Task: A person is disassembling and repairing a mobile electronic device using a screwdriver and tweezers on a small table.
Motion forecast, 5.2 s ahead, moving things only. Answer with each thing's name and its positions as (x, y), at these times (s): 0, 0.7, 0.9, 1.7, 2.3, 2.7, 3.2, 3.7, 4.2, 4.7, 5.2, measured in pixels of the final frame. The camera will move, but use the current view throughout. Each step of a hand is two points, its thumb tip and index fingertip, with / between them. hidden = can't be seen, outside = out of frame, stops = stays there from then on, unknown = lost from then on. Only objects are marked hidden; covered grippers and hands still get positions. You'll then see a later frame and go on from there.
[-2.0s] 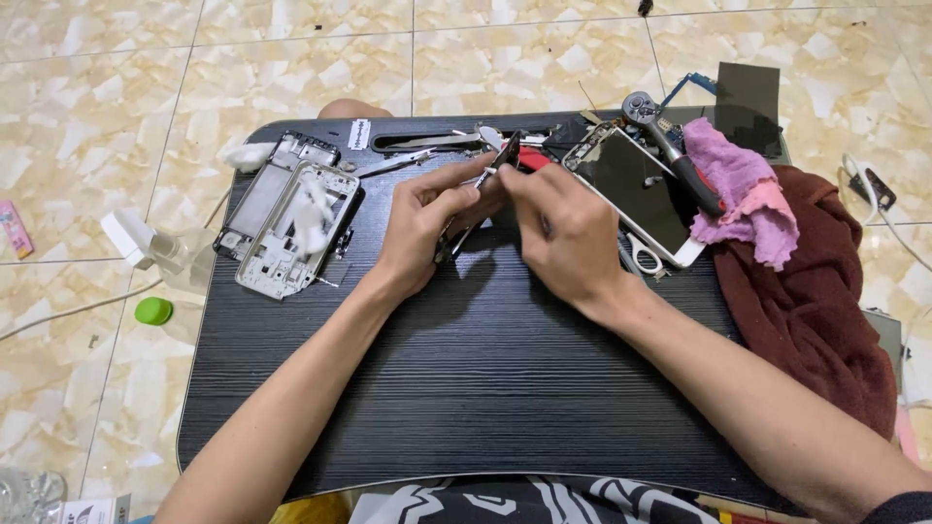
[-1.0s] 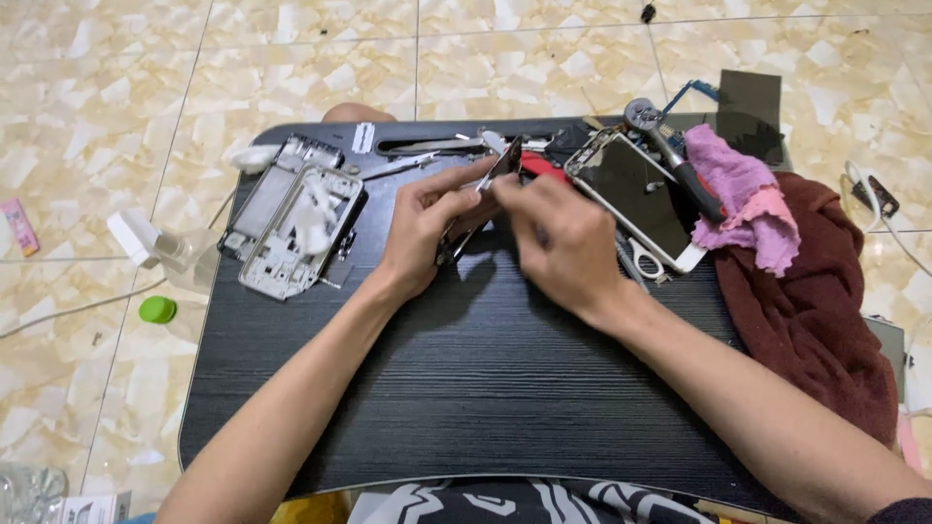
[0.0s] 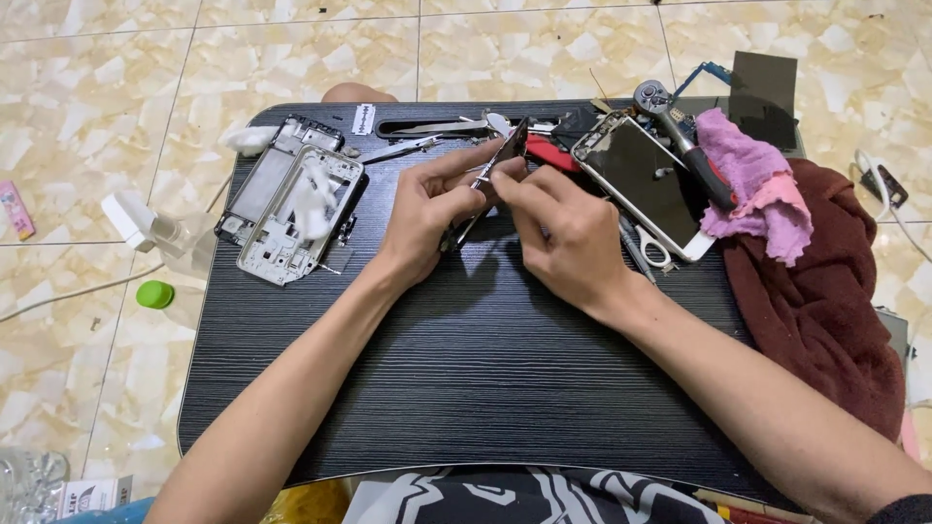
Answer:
small metal blade: (485, 179) (483, 179) (487, 181) (498, 170) (507, 162) (500, 175) (508, 164) (503, 174) (491, 184) (501, 173) (507, 164)
left hand: (485, 197)/(502, 137) (478, 200)/(497, 141) (478, 202)/(503, 136) (480, 205)/(506, 150) (478, 210)/(506, 155) (474, 208)/(499, 157) (476, 213)/(505, 159) stops
right hand: (515, 191)/(491, 182) (514, 188)/(487, 182) (512, 193)/(488, 189) (521, 187)/(499, 179) (528, 175)/(512, 171) (521, 186)/(505, 183) (530, 174)/(514, 173) (524, 183)/(506, 185) (515, 188)/(501, 195) (520, 184)/(507, 183) (534, 174)/(514, 175)

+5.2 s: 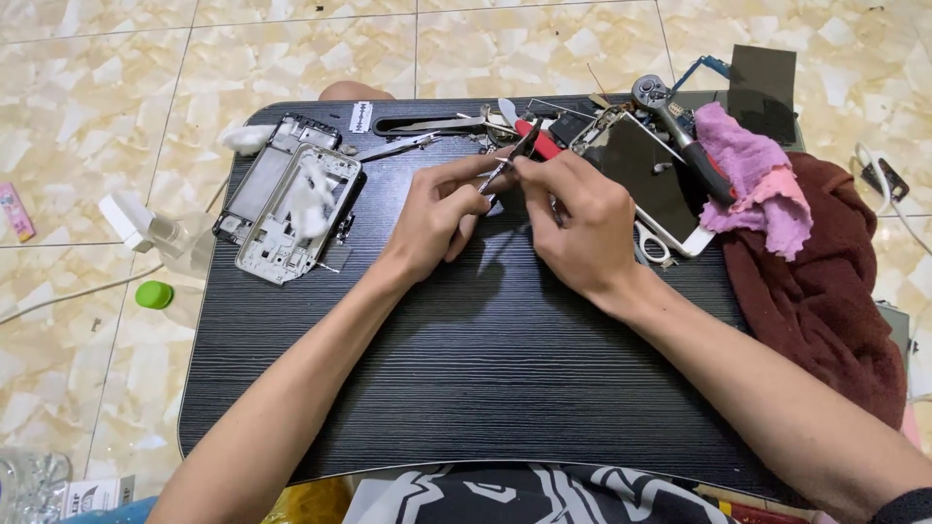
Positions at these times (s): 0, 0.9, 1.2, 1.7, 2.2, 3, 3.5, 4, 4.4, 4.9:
small metal blade: (504, 160) (497, 172) (495, 175) (493, 179) (494, 176) (501, 168) (495, 174) (497, 179) (506, 173) (502, 173)
right hand: (531, 169)/(511, 171) (521, 185)/(505, 185) (523, 188)/(503, 189) (521, 191)/(504, 194) (522, 186)/(504, 188) (527, 181)/(511, 179) (521, 184)/(509, 188) (513, 183)/(506, 187) (523, 176)/(515, 181) (518, 178)/(509, 180)

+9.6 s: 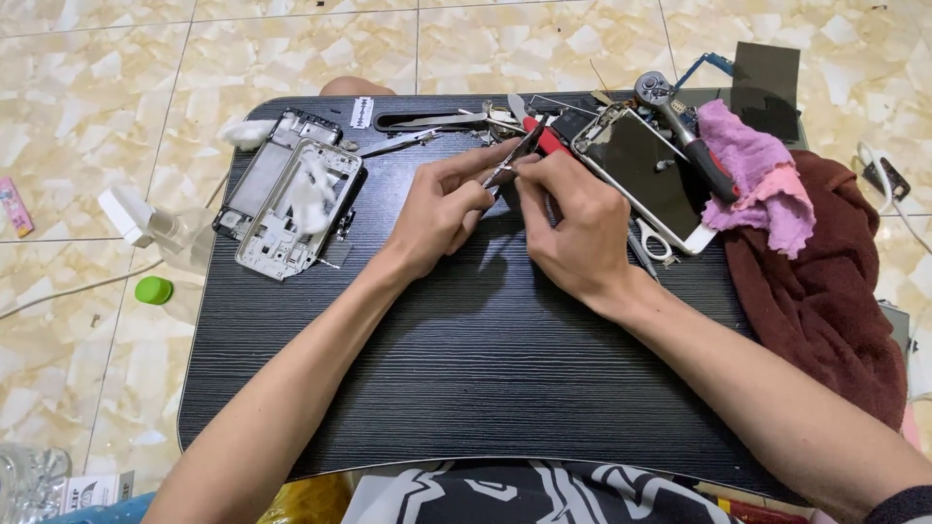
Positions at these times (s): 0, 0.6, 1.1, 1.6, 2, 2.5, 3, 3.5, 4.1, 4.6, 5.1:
small metal blade: (507, 167) (501, 182) (496, 190) (496, 188) (489, 195) (492, 192) (496, 188) (488, 195) (491, 194) (486, 205) (489, 196)
right hand: (522, 172)/(517, 175) (517, 185)/(511, 191) (512, 193)/(507, 200) (513, 192)/(505, 197) (504, 201)/(488, 205) (506, 195)/(496, 200) (513, 190)/(508, 196) (506, 200)/(492, 200) (503, 202)/(496, 208) (500, 209)/(491, 219) (505, 201)/(495, 211)

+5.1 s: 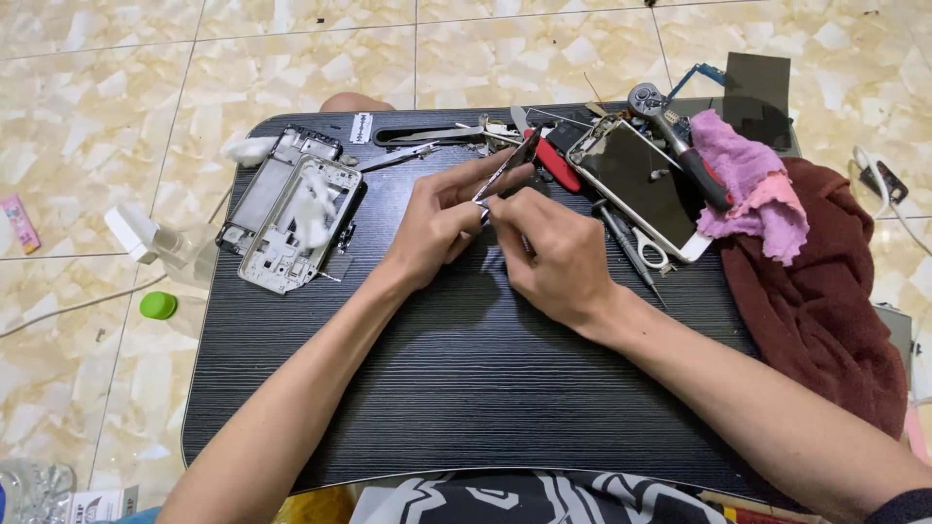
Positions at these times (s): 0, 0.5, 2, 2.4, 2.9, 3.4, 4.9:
thin dark phone panel: (497, 179) (497, 178) (500, 179) (500, 178) (502, 178) (502, 179) (519, 172)
left hand: (470, 225)/(514, 152) (471, 224)/(514, 151) (473, 222)/(514, 149) (472, 224)/(514, 150) (474, 223)/(515, 151) (475, 223)/(516, 152) (500, 208)/(521, 150)
right hand: (500, 210)/(490, 220) (498, 211)/(490, 217) (507, 198)/(502, 211) (507, 198)/(502, 211) (507, 197)/(502, 208) (503, 203)/(497, 211) (509, 194)/(500, 192)

